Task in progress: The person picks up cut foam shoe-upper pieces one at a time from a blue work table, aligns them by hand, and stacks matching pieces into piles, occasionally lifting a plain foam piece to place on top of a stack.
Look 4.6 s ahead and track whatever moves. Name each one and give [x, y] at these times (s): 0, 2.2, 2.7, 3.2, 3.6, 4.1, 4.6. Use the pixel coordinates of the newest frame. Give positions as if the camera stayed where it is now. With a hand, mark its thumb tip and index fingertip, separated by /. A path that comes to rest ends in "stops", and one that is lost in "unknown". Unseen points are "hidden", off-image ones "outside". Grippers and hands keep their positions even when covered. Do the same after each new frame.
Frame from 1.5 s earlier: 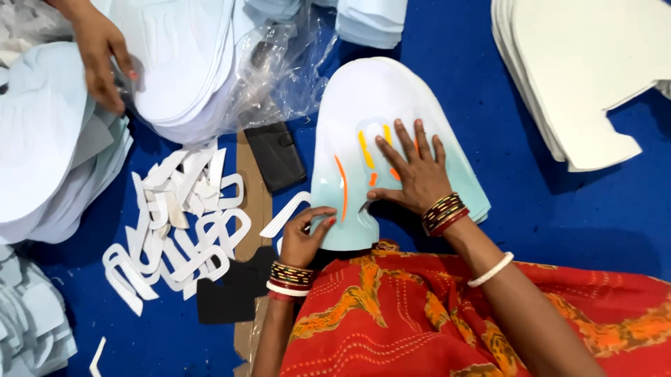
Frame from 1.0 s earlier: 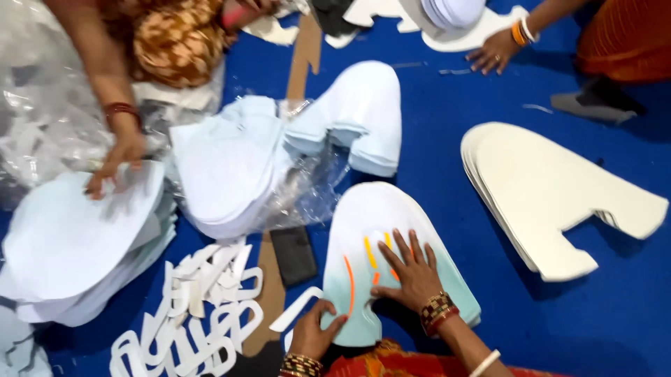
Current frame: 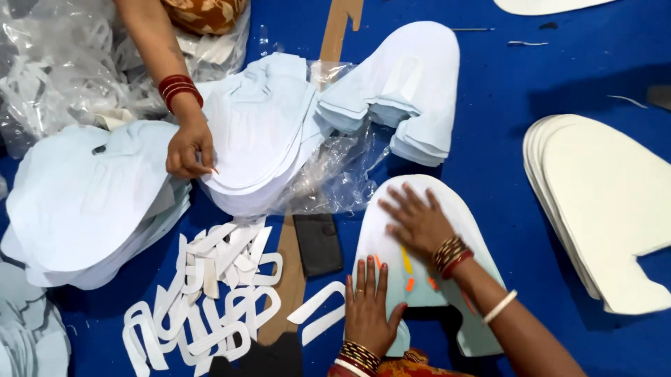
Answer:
white and mint shoe upper with orange stripes: [419, 251] [422, 218] [413, 248] [428, 247] [427, 248] [428, 248] [427, 256]
left hand: [406, 302]/[381, 263] [170, 230]/[124, 225] [434, 302]/[414, 259] [439, 288]/[410, 244] [438, 293]/[424, 242] [450, 296]/[424, 242] [451, 300]/[422, 235]
right hand: [387, 230]/[381, 203] [444, 226]/[433, 213] [426, 226]/[420, 200] [429, 183]/[427, 173] [422, 180]/[419, 171] [424, 182]/[427, 175] [430, 200]/[429, 188]

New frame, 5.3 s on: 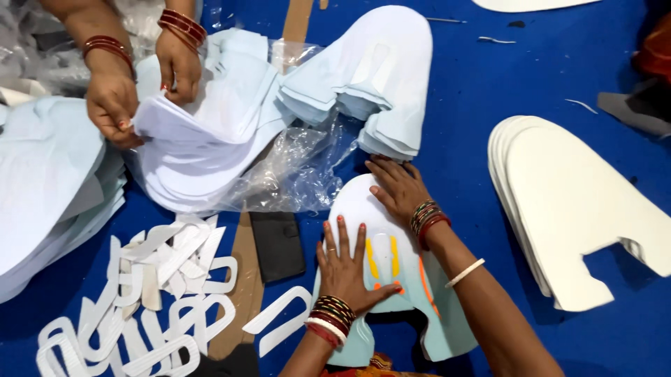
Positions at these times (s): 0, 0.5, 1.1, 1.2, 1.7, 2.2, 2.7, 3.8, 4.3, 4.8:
white and mint shoe upper with orange stripes: [382, 251] [394, 259] [381, 255] [385, 251] [389, 251] [379, 251] [385, 255] hidden hidden hidden
plain cream foam piece: [575, 201] [575, 201] [575, 201] [575, 201] [567, 199] [564, 220] [561, 264] [392, 252] [382, 230] [377, 254]
stack of pale blue shoe uppers: [369, 75] [369, 75] [369, 75] [369, 75] [369, 75] [369, 75] [369, 75] [369, 75] [355, 46] [344, 63]
left hand: [402, 288]/[359, 223] [382, 242]/[338, 206] [362, 315]/[321, 253] [366, 309]/[328, 252] [379, 301]/[322, 253] [350, 304]/[321, 264] [368, 305]/[354, 274] [345, 288]/[318, 256] [327, 280]/[316, 259] [308, 282]/[300, 256]
right hand: [374, 189]/[370, 162] [442, 244]/[443, 232] [407, 318]/[439, 254] [415, 314]/[444, 249] [506, 247]/[528, 229] [496, 290]/[532, 247] [563, 324]/[560, 311] [426, 138]/[429, 147] [400, 57]/[400, 68] unknown

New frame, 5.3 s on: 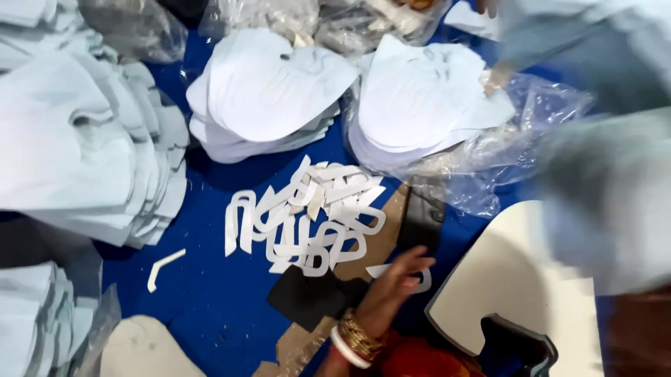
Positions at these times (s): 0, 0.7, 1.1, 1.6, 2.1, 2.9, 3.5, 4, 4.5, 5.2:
stack of pale blue shoe uppers: [603, 136] [343, 247] [353, 249] stops
white and mint shoe upper with orange stripes: hidden [346, 245] [353, 241] [360, 246] [213, 202] [605, 320] [564, 286] [558, 283] stops
left hand: [412, 285]/[420, 252] [357, 280]/[352, 270] [421, 267]/[416, 260] [352, 247]/[351, 246] [223, 244]/[220, 230] [504, 294]/[516, 274] [502, 287]/[498, 257] [508, 297]/[496, 259] stops
right hand: [643, 256]/[605, 235] [399, 299]/[403, 283] [417, 296]/[426, 279] [397, 293]/[404, 260] [405, 293]/[416, 258] outside [613, 343]/[645, 335] [604, 334]/[623, 325] [605, 335]/[621, 325] [597, 343]/[638, 331]

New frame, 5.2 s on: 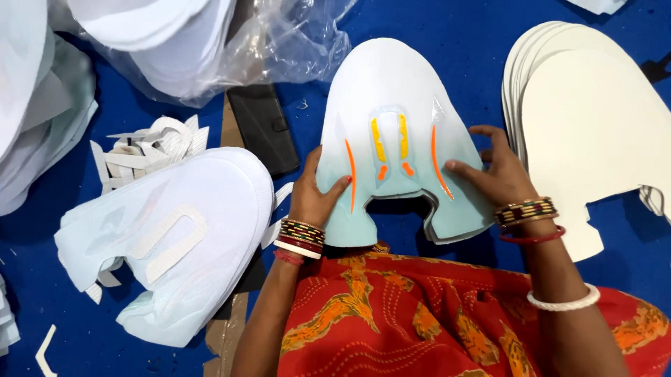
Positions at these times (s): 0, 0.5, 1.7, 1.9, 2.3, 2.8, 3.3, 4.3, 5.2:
white and mint shoe upper with orange stripes: [390, 136] [389, 135] [393, 135] [393, 136] [393, 135] [390, 141] [385, 134] [382, 148] [371, 166]
plain cream foam piece: [589, 134] [589, 134] [589, 134] [589, 134] [589, 134] [589, 134] [589, 134] [589, 134] [538, 184]
left hand: [350, 179]/[325, 146] [350, 180]/[322, 148] [351, 181]/[324, 145] [351, 198]/[313, 143] [340, 221]/[337, 205] [344, 221]/[329, 212] [388, 175]/[354, 131] [377, 169]/[350, 121] [473, 288]/[444, 183]
right hand: [445, 169]/[479, 129] [459, 207]/[456, 183] [386, 180]/[395, 138] [378, 184]/[386, 141] [376, 185]/[386, 141] [376, 187]/[384, 145] [390, 178]/[384, 140] [359, 74]/[359, 59] [539, 213]/[549, 195]

